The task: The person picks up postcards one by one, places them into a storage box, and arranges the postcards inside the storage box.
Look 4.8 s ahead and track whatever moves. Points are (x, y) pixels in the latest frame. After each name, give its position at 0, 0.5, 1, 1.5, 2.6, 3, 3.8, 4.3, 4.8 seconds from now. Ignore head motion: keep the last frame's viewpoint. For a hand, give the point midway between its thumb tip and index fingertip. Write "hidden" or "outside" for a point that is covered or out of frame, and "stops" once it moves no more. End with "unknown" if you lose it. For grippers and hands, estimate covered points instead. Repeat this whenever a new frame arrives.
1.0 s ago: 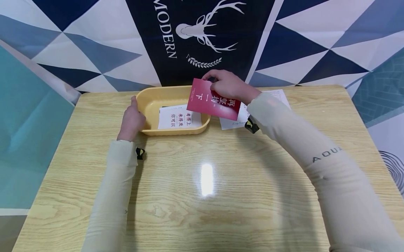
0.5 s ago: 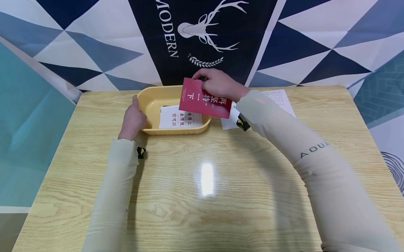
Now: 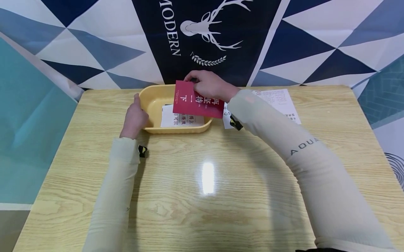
red postcard with white characters: (199, 99) (193, 101) (187, 101) (185, 103) (182, 114) (182, 115) (182, 117) stops
right hand: (196, 83) (189, 86) (182, 87) (180, 90) (179, 103) (179, 105) (180, 106) (184, 109) (183, 111)

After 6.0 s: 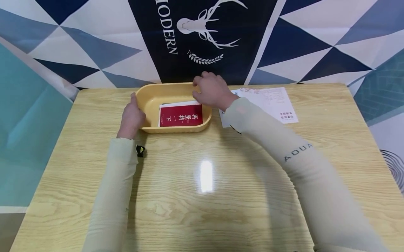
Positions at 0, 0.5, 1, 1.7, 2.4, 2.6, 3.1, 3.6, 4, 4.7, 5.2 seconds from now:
right hand: (201, 89) (228, 85) (260, 87) (285, 93) (289, 108) (289, 108) (287, 107) (291, 102) (293, 97) (298, 91) (289, 91)

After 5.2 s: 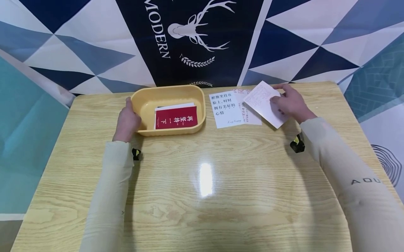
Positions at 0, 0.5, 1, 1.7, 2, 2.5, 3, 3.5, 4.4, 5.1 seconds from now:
white postcard with small red print: (268, 104) (261, 105) (255, 105) (247, 104) (243, 102) (236, 100) (231, 99) (226, 99) (211, 99) (199, 99)
right hand: (280, 91) (271, 92) (264, 92) (253, 90) (249, 87) (242, 87) (236, 86) (230, 86) (214, 86) (201, 86)

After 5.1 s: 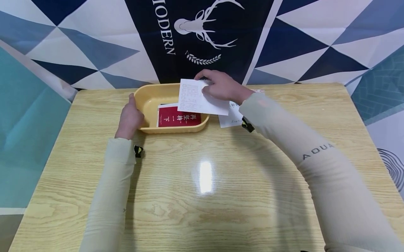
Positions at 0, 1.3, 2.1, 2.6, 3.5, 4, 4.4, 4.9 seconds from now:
white postcard with small red print: (204, 97) (182, 101) (181, 106) (180, 109) (179, 116) stops
right hand: (207, 84) (183, 89) (181, 93) (181, 97) (180, 106) (181, 107) (182, 110) (184, 111)

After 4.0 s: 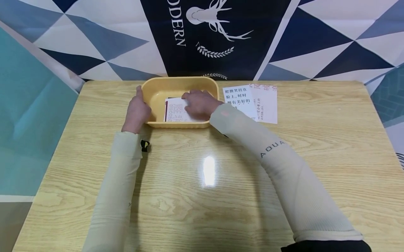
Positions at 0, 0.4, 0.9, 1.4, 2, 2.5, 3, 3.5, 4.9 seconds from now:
white postcard with large dark characters: (240, 103) (240, 103) (240, 103) (240, 103) (240, 103) (240, 103) (240, 103) (249, 108) (259, 105)
right hand: (190, 102) (190, 105) (192, 107) (197, 91) (232, 73) (251, 83) (257, 99) (256, 101) (254, 103)

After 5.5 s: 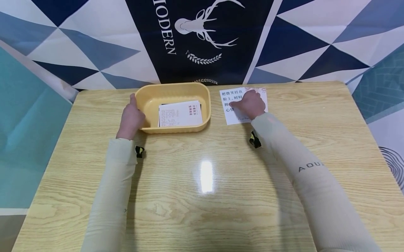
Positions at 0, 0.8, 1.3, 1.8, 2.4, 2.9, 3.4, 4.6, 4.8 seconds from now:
white postcard with large dark characters: (237, 106) (239, 106) (239, 106) (238, 106) (239, 106) (240, 105) (244, 104) (238, 97) (235, 96)
right hand: (244, 106) (248, 102) (245, 105) (250, 101) (249, 99) (255, 93) (259, 89) (247, 78) (244, 78)

